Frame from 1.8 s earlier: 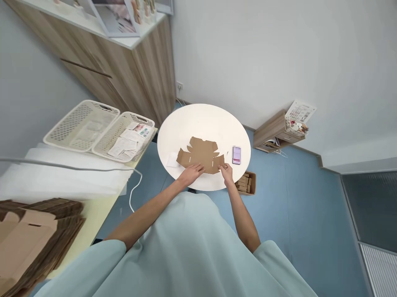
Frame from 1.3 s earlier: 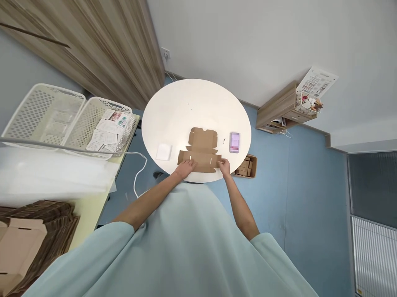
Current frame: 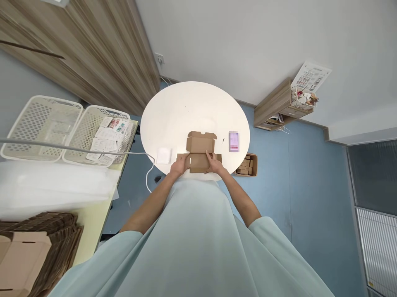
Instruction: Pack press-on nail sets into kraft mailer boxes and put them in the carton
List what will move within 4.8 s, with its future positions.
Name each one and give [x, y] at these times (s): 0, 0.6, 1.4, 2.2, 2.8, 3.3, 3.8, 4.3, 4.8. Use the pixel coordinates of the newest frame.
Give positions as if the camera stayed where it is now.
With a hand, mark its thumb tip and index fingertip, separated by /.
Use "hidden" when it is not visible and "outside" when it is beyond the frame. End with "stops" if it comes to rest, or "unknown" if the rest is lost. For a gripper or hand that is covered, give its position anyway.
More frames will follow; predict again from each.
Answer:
left hand: [189, 166]/[188, 155] [187, 166]/[189, 158] [184, 160]/[180, 160] [190, 162]/[188, 161] [186, 165]/[186, 165] [185, 165]/[186, 165] [185, 165]/[186, 166] [186, 164]/[186, 166] [165, 157]/[158, 155]
right hand: [205, 173]/[206, 150] [205, 171]/[206, 151] [205, 167]/[206, 151] [204, 169]/[205, 150] [203, 169]/[204, 151] [217, 162]/[216, 165] [207, 162]/[208, 162] [211, 163]/[210, 164] [211, 161]/[213, 162]

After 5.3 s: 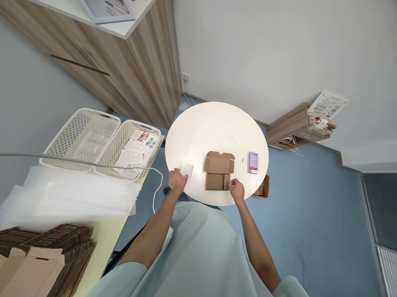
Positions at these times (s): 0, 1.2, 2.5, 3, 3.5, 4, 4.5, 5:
white foam-wrapped nail set: [186, 171] [225, 182] [230, 186] stops
left hand: [186, 175]/[180, 171] [214, 184]/[213, 180] [204, 180]/[204, 173] [206, 179]/[204, 170] [209, 167]/[202, 156] [214, 167]/[208, 157] [213, 164]/[209, 157] [213, 178]/[207, 160]
right hand: [230, 181]/[230, 182] [223, 183]/[222, 181] [230, 179]/[231, 176] [227, 179]/[228, 173] [227, 180]/[231, 167] [228, 176]/[229, 169] [234, 166]/[230, 173] [232, 179]/[228, 171]

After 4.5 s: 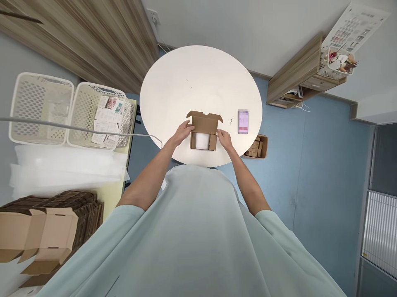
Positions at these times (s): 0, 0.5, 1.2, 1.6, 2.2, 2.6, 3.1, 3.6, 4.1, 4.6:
kraft mailer box: [204, 132] [204, 140] [206, 145] [205, 147] [205, 150] [205, 139] [205, 137] [206, 140] stops
left hand: [194, 127]/[190, 120] [195, 142]/[188, 123] [194, 149]/[195, 136] [195, 156]/[196, 142] [194, 162]/[196, 149] [197, 150]/[198, 137] [197, 149]/[198, 141] unknown
right hand: [218, 128]/[216, 135] [218, 142]/[214, 134] [219, 149]/[217, 139] [215, 155]/[215, 140] [213, 161]/[216, 146] [214, 147]/[214, 134] [211, 148]/[214, 140] [217, 145]/[218, 150] [217, 147]/[215, 149] [219, 143]/[219, 144]

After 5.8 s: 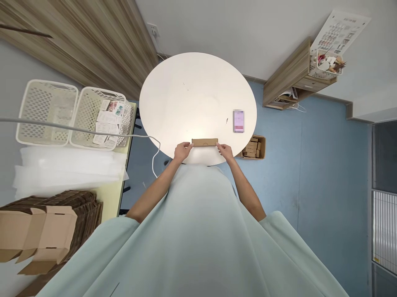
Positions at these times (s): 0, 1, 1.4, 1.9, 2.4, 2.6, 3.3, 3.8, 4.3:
kraft mailer box: [205, 143] [206, 151] [211, 161] [227, 170] [257, 165] [263, 165] [268, 141] [266, 132] [253, 126]
left hand: [193, 144]/[191, 144] [197, 160]/[195, 154] [202, 164]/[202, 164] [216, 173]/[216, 173] [246, 170]/[244, 167] [253, 169]/[250, 167] [262, 149]/[258, 145] [259, 141]/[257, 139] [253, 142]/[252, 140]

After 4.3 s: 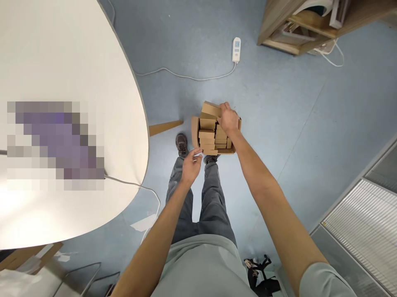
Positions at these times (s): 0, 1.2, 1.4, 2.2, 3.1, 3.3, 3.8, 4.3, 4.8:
kraft mailer box: [212, 111] [206, 118] [208, 116] [215, 122] hidden hidden hidden hidden hidden
left hand: [200, 156]/[201, 148] [201, 165]/[202, 158] [199, 167]/[201, 161] [195, 169]/[197, 163] [183, 251]/[193, 228] outside/[180, 270] outside outside unknown
right hand: [215, 113]/[218, 109] [213, 122]/[211, 116] [208, 119]/[207, 114] [218, 142]/[215, 135] [214, 242]/[214, 235] outside/[208, 285] outside outside unknown

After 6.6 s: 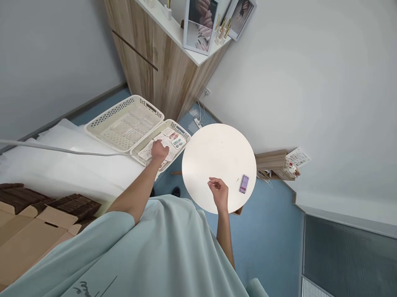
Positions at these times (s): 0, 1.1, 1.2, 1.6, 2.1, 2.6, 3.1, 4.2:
pink press-on nail set card: [167, 144] [178, 139] [181, 140] [189, 144] [189, 149] [199, 155] [216, 168] [236, 186]
white press-on nail set card: [163, 141] [170, 136] [171, 137] [177, 140] [176, 145] [159, 145] [167, 144] [167, 144]
left hand: [169, 147]/[162, 139] [169, 139]/[166, 138] [171, 139]/[168, 139] [177, 143]/[174, 142] [171, 146]/[169, 146] [164, 144]/[159, 140] [215, 166]/[210, 175] [236, 182]/[235, 186]
right hand: [210, 182]/[209, 184] [219, 177]/[217, 176] [221, 177]/[219, 176] [214, 171]/[213, 171] [192, 151]/[192, 157] [202, 159]/[202, 162] [220, 172]/[217, 171] [244, 183]/[238, 184]

